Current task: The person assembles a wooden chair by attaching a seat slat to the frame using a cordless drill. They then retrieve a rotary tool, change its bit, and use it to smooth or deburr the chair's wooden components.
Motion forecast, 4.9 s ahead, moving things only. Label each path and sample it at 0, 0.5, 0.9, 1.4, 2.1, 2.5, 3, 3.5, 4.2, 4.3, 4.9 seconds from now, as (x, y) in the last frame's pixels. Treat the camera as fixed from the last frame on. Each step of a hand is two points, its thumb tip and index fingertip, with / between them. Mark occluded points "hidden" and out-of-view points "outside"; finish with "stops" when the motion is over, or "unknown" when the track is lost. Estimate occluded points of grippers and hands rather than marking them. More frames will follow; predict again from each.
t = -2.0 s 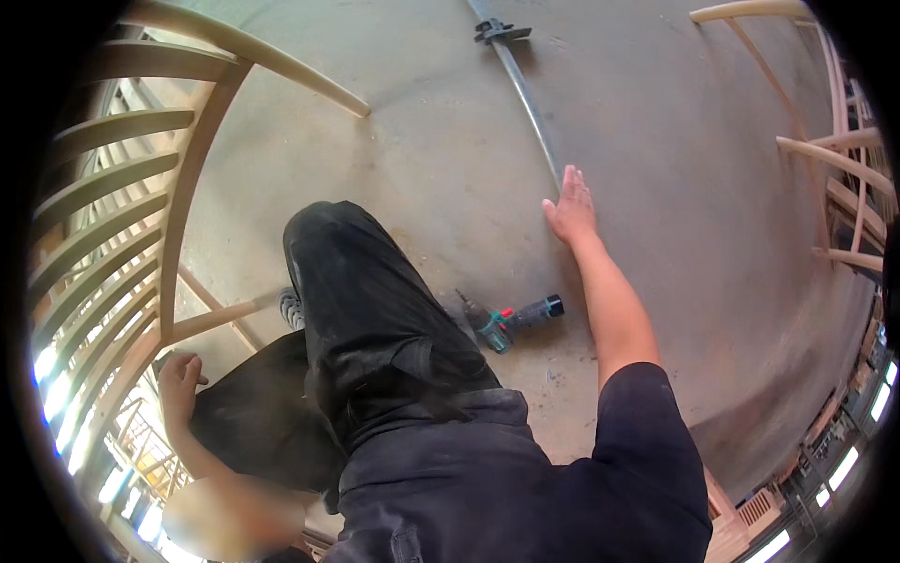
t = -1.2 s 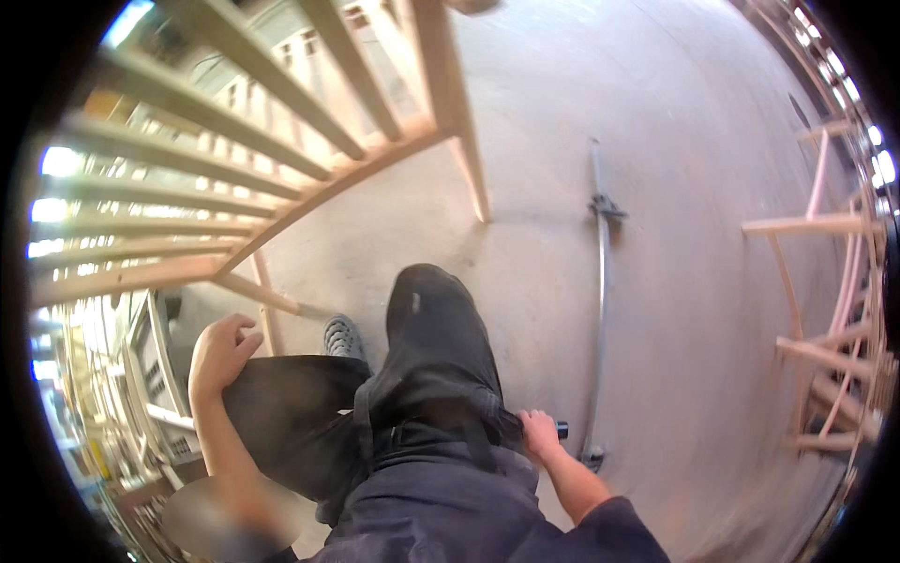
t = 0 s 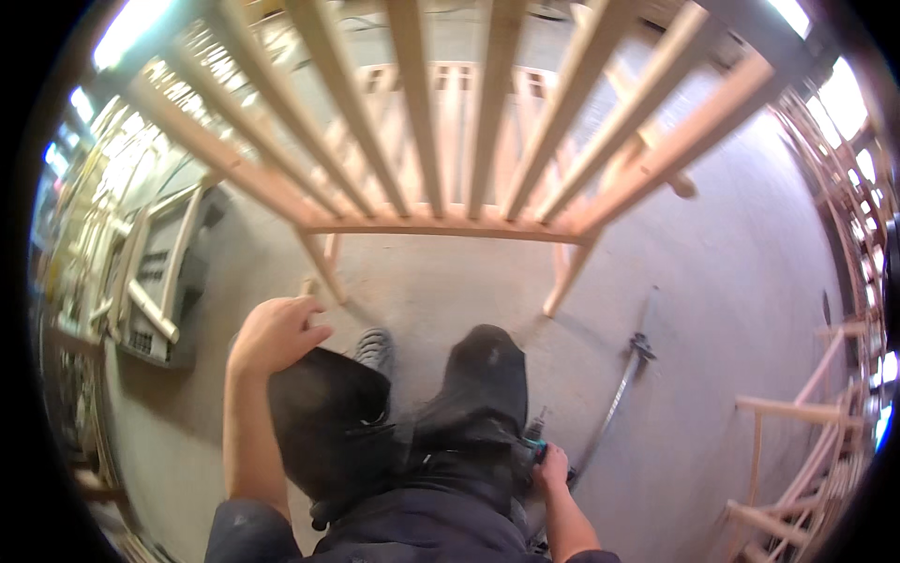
slatted wooden armchair: (444, 227) (444, 227) (444, 227) (444, 227) (444, 227) (432, 228) (426, 230) (435, 228) (443, 228) (463, 199) (433, 225)
left hand: (325, 333)/(317, 314) (318, 331)/(313, 311) (319, 333)/(313, 312) (323, 329)/(315, 306) (257, 178)/(216, 190) (258, 192)/(244, 167) (244, 193)/(235, 165) (241, 177)/(239, 152) (240, 179)/(239, 155) (245, 190)/(243, 154) (264, 195)/(260, 190)
right hand: (541, 463)/(545, 451) (538, 458)/(544, 447) (538, 460)/(543, 447) (538, 461)/(546, 447) (692, 222)/(731, 209) (674, 193)/(691, 171) (672, 166)/(678, 170) (709, 164)/(718, 161) (718, 176)/(728, 171) (704, 175)/(708, 165) (623, 174)/(636, 168)

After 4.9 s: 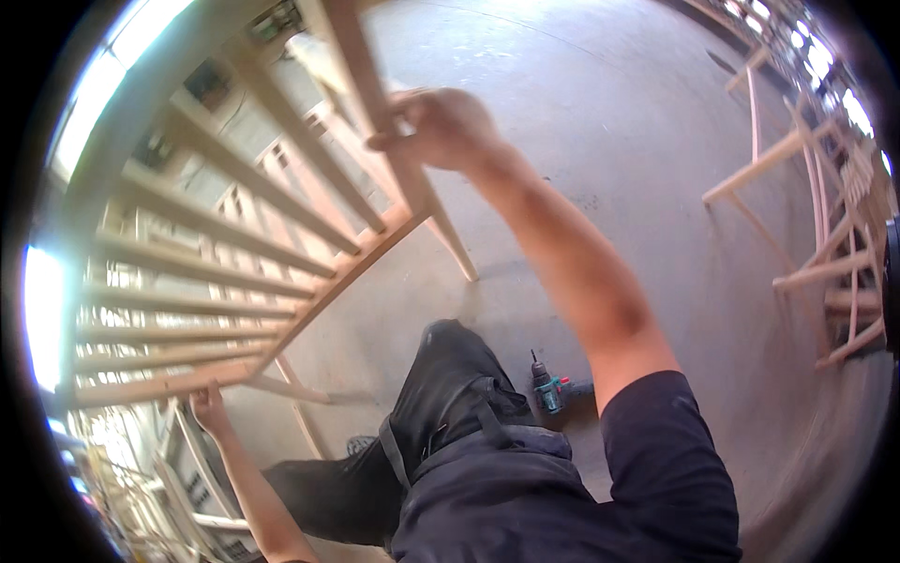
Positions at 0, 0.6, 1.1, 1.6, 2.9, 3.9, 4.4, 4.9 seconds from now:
slatted wooden armchair: (323, 296) (313, 297) (315, 302) (317, 298) (339, 285) (340, 284) (339, 280) (344, 271)
left hand: (208, 379)/(202, 378) (226, 377)/(222, 378) (208, 378)/(201, 375) (155, 384)/(145, 392) (179, 398)/(163, 385) (147, 414)/(155, 379) (147, 396)/(151, 373) (150, 380)/(152, 365)
right hand: (373, 146)/(388, 126) (389, 125)/(394, 115) (409, 147)/(404, 88) (389, 153)/(415, 88) (389, 149)/(418, 89) (447, 122)/(490, 90) (396, 386)/(394, 363) (401, 416)/(391, 390)

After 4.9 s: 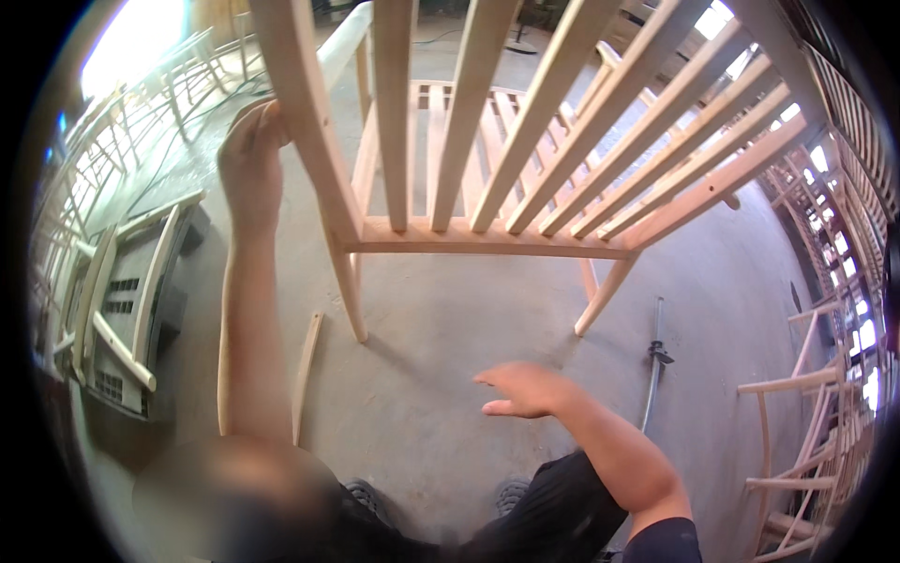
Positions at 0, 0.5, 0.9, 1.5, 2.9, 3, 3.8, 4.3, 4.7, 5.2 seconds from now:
slatted wooden armchair: (492, 242) (452, 247) (422, 256) (406, 262) (481, 245) (478, 246) (427, 253) (503, 243) (494, 233) (473, 219)
left hand: (274, 110)/(289, 104) (282, 104)/(298, 102) (288, 100)/(298, 112) (284, 100)/(297, 109) (265, 106)/(279, 93) (268, 109)/(279, 94) (241, 103)/(276, 79) (224, 124)/(265, 107) (216, 110)/(260, 102) (253, 103)/(252, 99)
right hand: (487, 410)/(482, 379) (501, 409)/(496, 377) (504, 407)/(500, 375) (502, 406)/(499, 375) (499, 405)/(497, 377) (499, 405)/(497, 375) (501, 411)/(500, 380) (463, 415)/(464, 384) (439, 449)/(446, 433) (409, 465)/(397, 455)

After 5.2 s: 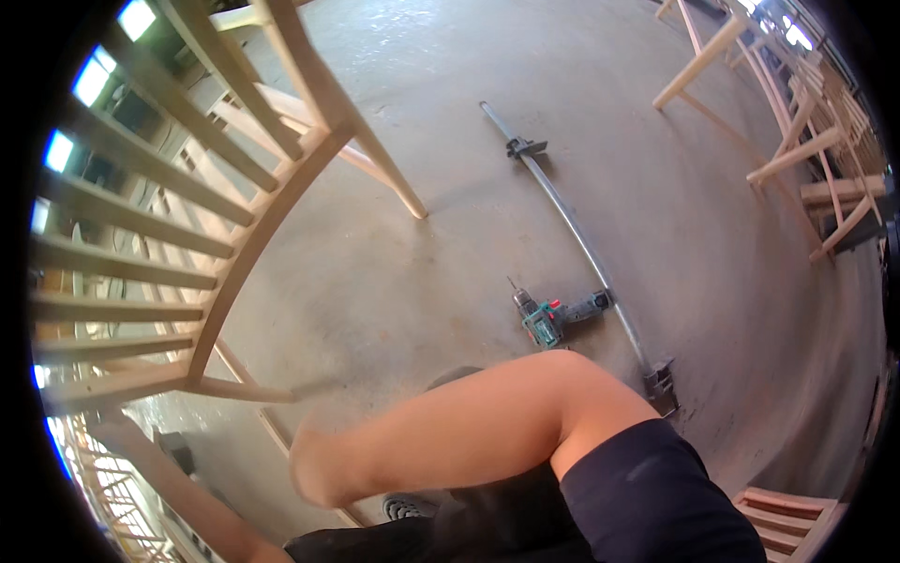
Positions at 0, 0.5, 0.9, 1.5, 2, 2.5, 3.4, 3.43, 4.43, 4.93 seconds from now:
slatted wooden armchair: (247, 249) (231, 253) (222, 265) (191, 289) (227, 258) (227, 252) (247, 266) (252, 263) (257, 258) (233, 280)
left hand: (89, 392)/(90, 386) (78, 406)/(80, 391) (75, 425)/(77, 407) unknown
right hand: (341, 486)/(332, 484) (295, 559)/(294, 551) (332, 551)/(314, 538) outside (318, 562)/(310, 551) (329, 554)/(316, 541) (350, 516)/(349, 511) (351, 513)/(350, 509) (387, 468)/(374, 446) (380, 457)/(364, 434)

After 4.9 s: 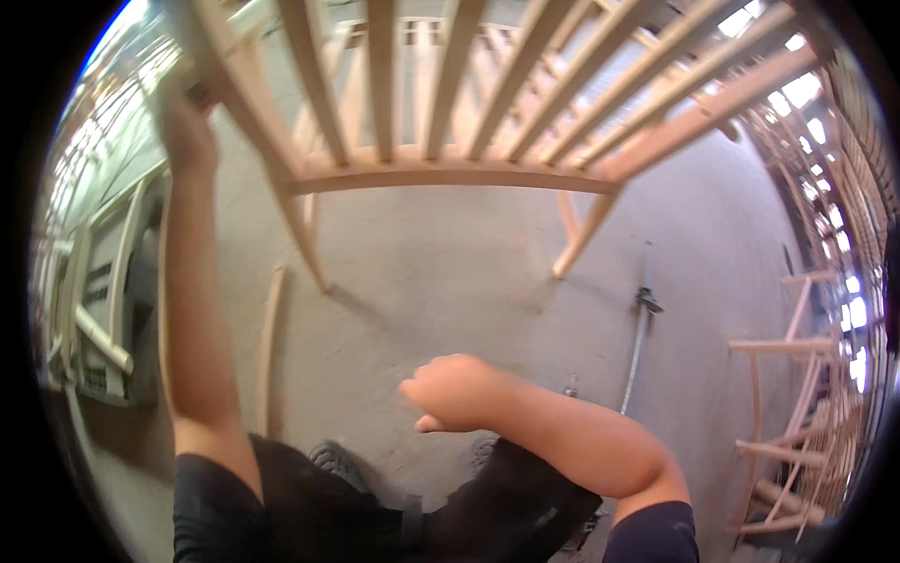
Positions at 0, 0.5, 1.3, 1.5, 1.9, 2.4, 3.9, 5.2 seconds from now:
slatted wooden armchair: (453, 175) (441, 172) (434, 174) (430, 172) (430, 172) (433, 172) (456, 170) (497, 69)
left hand: (181, 73)/(193, 64) (190, 60)/(213, 46) (213, 38)/(227, 41) (205, 41)/(219, 41) (198, 45)/(227, 39) (225, 49)/(217, 39) (218, 75)/(212, 57) outside
right hand: (427, 428)/(425, 397) (437, 422)/(430, 390) (434, 405)/(425, 368) stops

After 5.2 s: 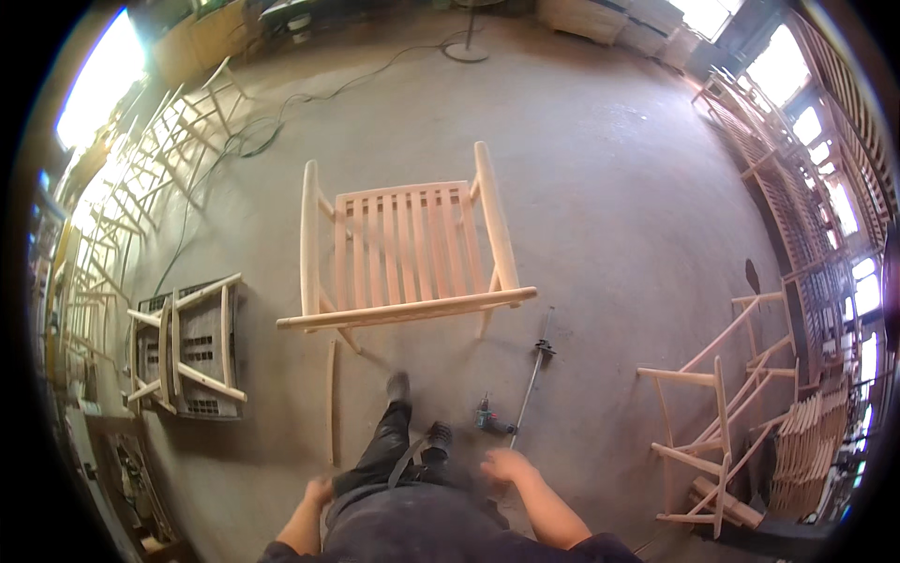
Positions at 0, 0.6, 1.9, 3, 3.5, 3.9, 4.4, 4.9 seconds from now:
left hand: (333, 480)/(331, 486) (353, 422)/(353, 423) (289, 328)/(297, 341) (284, 336)/(290, 343) stops
right hand: (482, 465)/(488, 454) (490, 433)/(491, 438) (534, 300)/(532, 308) stops

